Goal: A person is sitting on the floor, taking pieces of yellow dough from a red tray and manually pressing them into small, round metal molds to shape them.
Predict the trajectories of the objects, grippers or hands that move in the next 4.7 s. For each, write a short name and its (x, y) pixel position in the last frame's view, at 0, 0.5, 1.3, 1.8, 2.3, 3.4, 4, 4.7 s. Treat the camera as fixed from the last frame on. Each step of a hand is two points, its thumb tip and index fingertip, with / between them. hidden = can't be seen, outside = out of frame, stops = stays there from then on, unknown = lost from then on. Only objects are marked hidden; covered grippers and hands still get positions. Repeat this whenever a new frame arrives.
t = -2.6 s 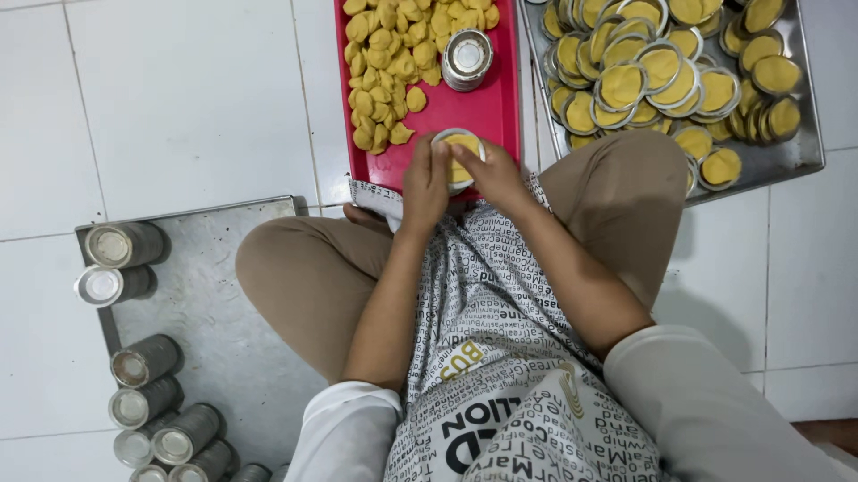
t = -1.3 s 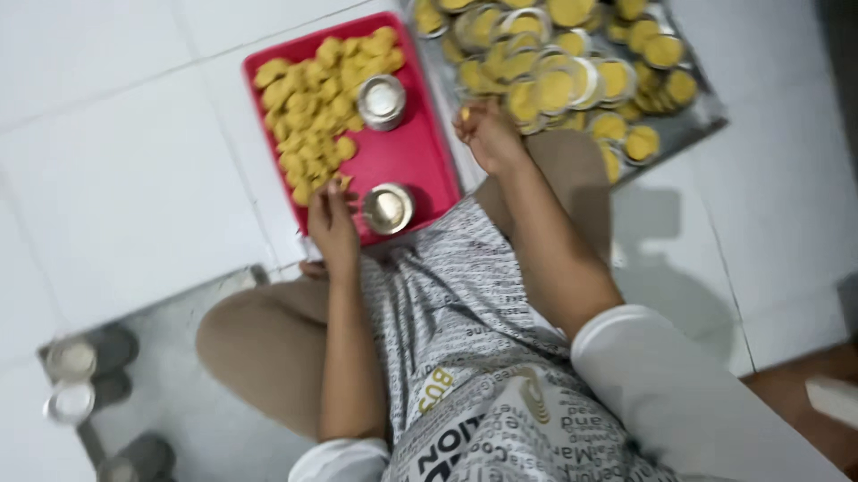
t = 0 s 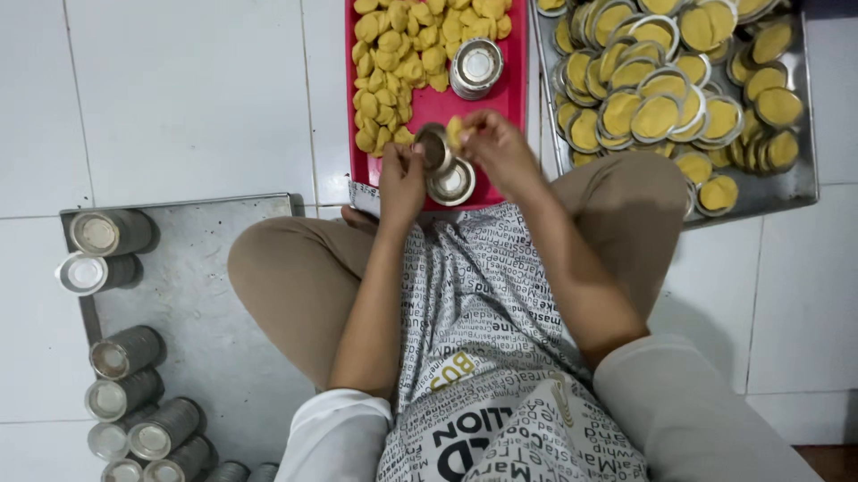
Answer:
round metal mold: (432, 149) (450, 170) (466, 177) (473, 186) (517, 117) (706, 23) stops
yellow dough piece: (454, 131) (451, 173) (465, 174) (471, 185) (514, 117) (706, 23) stops
left hand: (417, 148)/(413, 158) (442, 154)/(441, 145) (465, 172)/(458, 149) (476, 184)/(481, 158) (437, 158)/(459, 137) (277, 141)/(305, 124) (285, 138)/(312, 121) (303, 134)/(337, 120)
right hand: (459, 140)/(462, 126) (452, 161)/(449, 154) (487, 158)/(469, 168) (468, 165)/(467, 181) (537, 112)/(541, 113) (387, 134)/(350, 87) (387, 144)/(382, 126) (415, 147)/(400, 123)

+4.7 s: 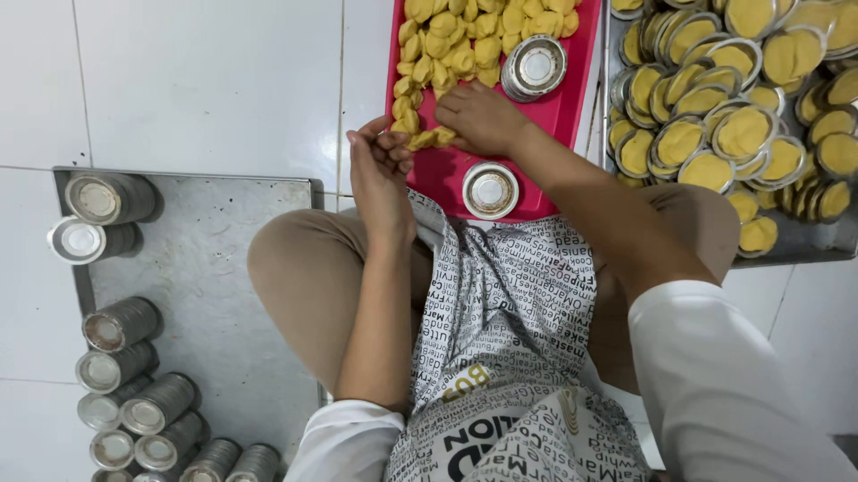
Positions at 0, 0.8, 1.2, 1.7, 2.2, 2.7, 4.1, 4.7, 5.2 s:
round metal mold: (489, 189) (492, 186) (491, 178) (478, 160) (511, 167) (510, 185) (721, 111) stops
round metal mold: hidden hidden hidden (495, 200) hidden hidden (487, 160) (502, 172) (517, 181)
clump of yellow dough pieces: (436, 135) (525, 125) (552, 152) (482, 162) (509, 163) (511, 184) (721, 111) stops
yellow dough piece: hidden hidden hidden hidden hidden hidden (492, 162) (499, 167) (517, 180)
left hand: (349, 136)/(387, 121) (486, 174)/(490, 157) (479, 170)/(466, 171) (481, 165)/(469, 158) (520, 181)/(498, 150) (523, 199)/(514, 155) (487, 161)/(469, 151) (520, 181)/(497, 157) (526, 189)/(522, 152)
right hand: (453, 146)/(442, 119) (529, 142)/(544, 102) (568, 140)/(578, 126) (528, 173)/(529, 170) (524, 173)/(510, 186) (548, 164)/(509, 186) (501, 178)/(502, 160) (520, 163)/(505, 174) (552, 155)/(525, 177)

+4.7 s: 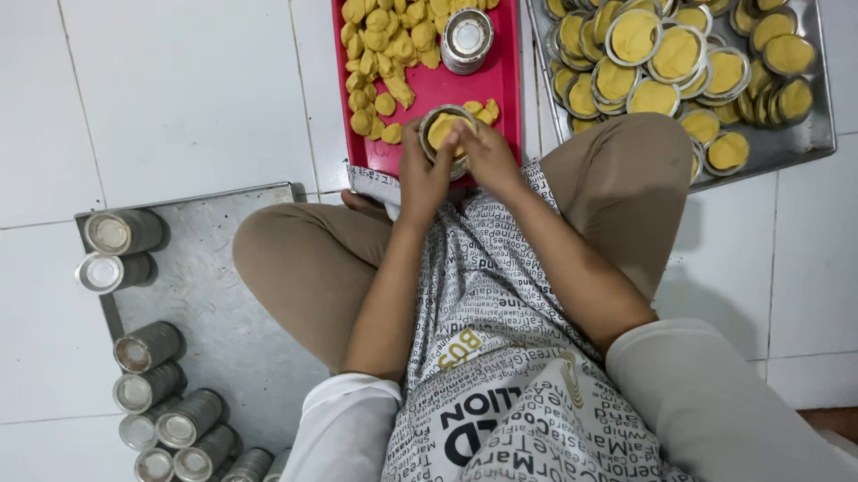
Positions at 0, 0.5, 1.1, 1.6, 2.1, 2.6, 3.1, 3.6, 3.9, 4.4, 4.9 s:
round metal mold: (448, 135) (463, 141) (658, 54) stops
round metal mold: hidden hidden (451, 155) (434, 127) (449, 133) (456, 132) (470, 147) (661, 16) (663, 8) stops
round metal mold: hidden hidden hidden hidden hidden hidden hidden (452, 153) (452, 153) (447, 153) (442, 138)
yellow dough piece: (446, 133) (464, 141) (658, 54) stops
yellow dough piece: hidden hidden (576, 83) (448, 127) (450, 131) (456, 132) (473, 151) (661, 16) (663, 8) stops
clump of yellow dough pieces: (483, 111) (483, 111) (483, 111) (483, 111) (483, 111) (483, 111) (483, 111) (483, 111) (483, 111) (481, 107) (454, 143)
left hand: (458, 135)/(437, 119) (464, 140)/(454, 108) (430, 146)/(434, 134) (416, 128)/(412, 133) (458, 132)/(442, 116) (458, 133)/(442, 113) (460, 140)/(465, 111) (430, 120)/(425, 96) (417, 122)/(404, 98) (434, 144)/(430, 134) (438, 138)/(424, 138)
right hand: (456, 119)/(447, 134) (480, 103)/(465, 132) (574, 57)/(580, 48) (447, 137)/(458, 111) (453, 134)/(449, 122) (472, 106)/(455, 124) (467, 127)/(464, 135) (626, 25)/(627, 24) (503, 84)/(491, 73) (487, 103)/(479, 77) (445, 151)/(436, 120)

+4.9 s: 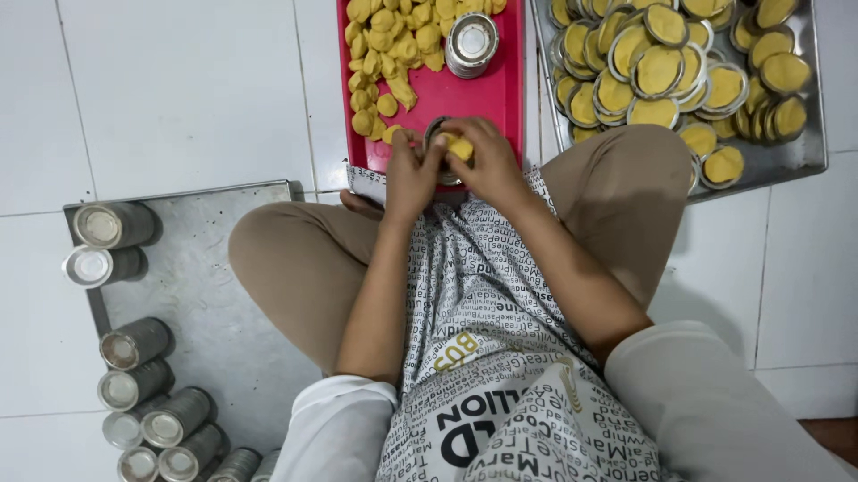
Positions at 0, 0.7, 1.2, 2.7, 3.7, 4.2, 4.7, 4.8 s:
round metal mold: (446, 142) (453, 139) (461, 147) (465, 142) hidden hidden hidden hidden
round metal mold: hidden hidden hidden hidden (450, 134) (451, 130) (462, 145) (464, 146)
yellow dough piece: hidden hidden hidden hidden (544, 77) (444, 131) (463, 143) (464, 143)
left hand: (442, 142)/(428, 142) (463, 136)/(449, 115) (455, 134)/(452, 119) (448, 133)/(455, 121) (431, 133)/(437, 129) (453, 128)/(438, 119) (461, 134)/(461, 117) (454, 131)/(457, 117)
right hand: (449, 155)/(442, 124) (482, 139)/(471, 137) (474, 118)/(459, 135) (476, 123)/(469, 122) (537, 92)/(557, 73) (460, 125)/(478, 111) (477, 126)/(464, 138) (456, 146)/(459, 135)

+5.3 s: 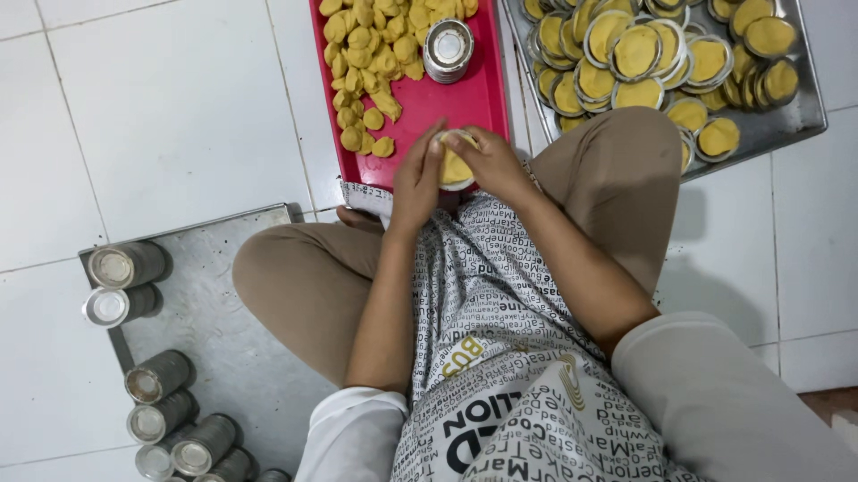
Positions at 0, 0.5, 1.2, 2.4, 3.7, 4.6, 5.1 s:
round metal mold: (454, 159) (514, 83) (658, 5) stops
round metal mold: hidden (447, 162) (433, 165) (440, 154) (441, 153) (441, 157) (461, 130)
yellow dough piece: (454, 163) (514, 83) (658, 5) stops
yellow dough piece: hidden (546, 112) (473, 108) (442, 156) (441, 153) (441, 157) (461, 131)
left hand: (438, 142)/(445, 119) (444, 148)/(447, 127) (414, 158)/(408, 153) (427, 138)/(432, 128) (424, 136)/(415, 133) (425, 137)/(424, 133) (433, 133)/(431, 124)
right hand: (447, 139)/(445, 143) (545, 58)/(526, 75) (468, 111)/(475, 94) (439, 138)/(438, 150) (436, 140)/(445, 148) (448, 147)/(451, 135) (462, 131)/(460, 114)

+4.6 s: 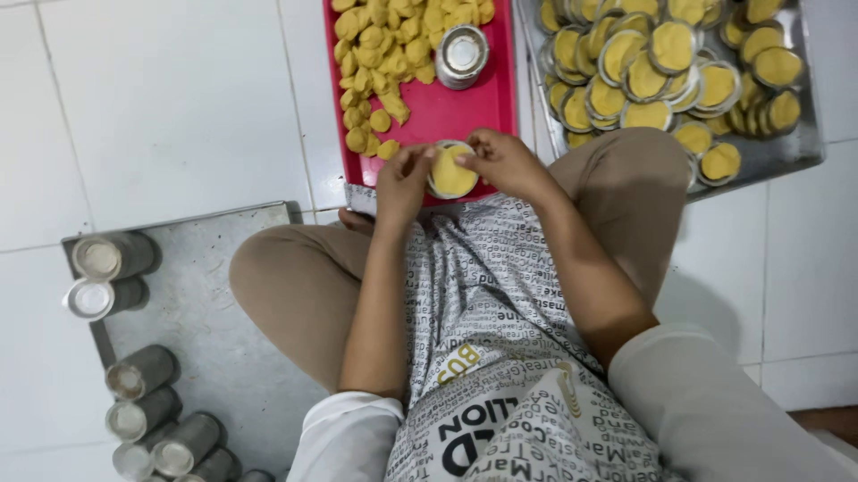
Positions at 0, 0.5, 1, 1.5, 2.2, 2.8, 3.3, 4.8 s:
round metal mold: (452, 170) (473, 146) (665, 14) hidden hidden hidden hidden hidden
round metal mold: hidden (457, 173) (405, 155) (301, 142) (304, 139) (328, 133) (434, 146) (451, 171)
yellow dough piece: (452, 170) (473, 146) (665, 14) hidden hidden hidden hidden hidden
yellow dough piece: hidden hidden hidden (390, 101) (390, 112) (440, 104) (440, 153) (451, 172)
left hand: (439, 150)/(437, 146) (446, 146)/(444, 137) (394, 143)/(366, 119) (286, 139)/(290, 137) (288, 134)/(292, 127) (304, 127)/(319, 124) (417, 139)/(424, 130) (447, 169)/(440, 149)
right hand: (459, 161)/(463, 149) (474, 146)/(473, 129) (648, 30)/(645, 23) (450, 112)/(448, 103) (403, 118)/(387, 105) (449, 92)/(447, 90) (440, 174)/(443, 135) (458, 155)/(449, 165)

